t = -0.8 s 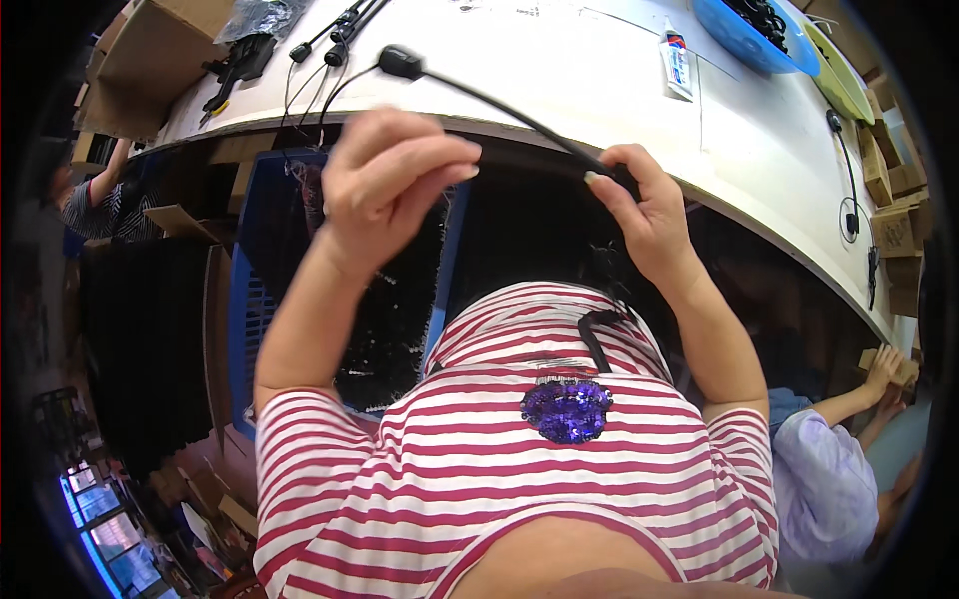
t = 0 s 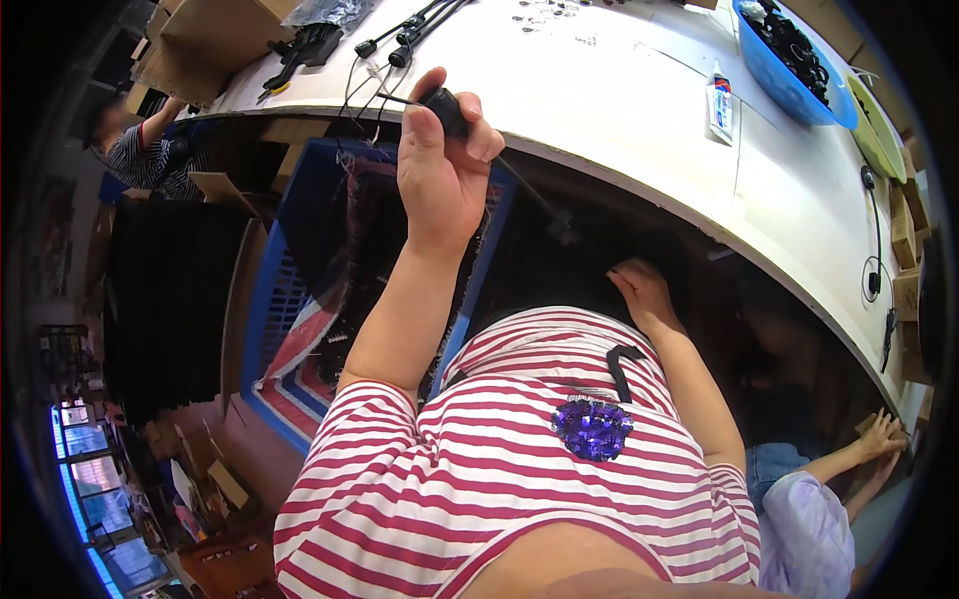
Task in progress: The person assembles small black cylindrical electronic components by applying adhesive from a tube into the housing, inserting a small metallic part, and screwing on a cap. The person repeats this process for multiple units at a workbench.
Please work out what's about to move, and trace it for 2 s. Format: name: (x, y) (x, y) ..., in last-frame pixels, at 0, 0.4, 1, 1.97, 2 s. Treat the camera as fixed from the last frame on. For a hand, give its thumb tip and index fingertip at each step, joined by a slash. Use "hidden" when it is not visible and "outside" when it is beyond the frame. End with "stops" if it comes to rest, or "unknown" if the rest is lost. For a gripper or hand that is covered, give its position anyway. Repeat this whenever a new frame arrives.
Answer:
black gooseneck stem with cylindrical housing and wired metal tip: (442, 111) (619, 215) (636, 251) (648, 290) (648, 291)
left hand: (408, 117)/(445, 75) (625, 241)/(632, 196) (586, 240)/(596, 209) (589, 234)/(586, 233) (588, 235)/(586, 234)
right hand: (614, 275)/(616, 268) (629, 225)/(633, 194) (605, 240)/(613, 235) (610, 242)/(605, 249) (611, 243)/(605, 249)

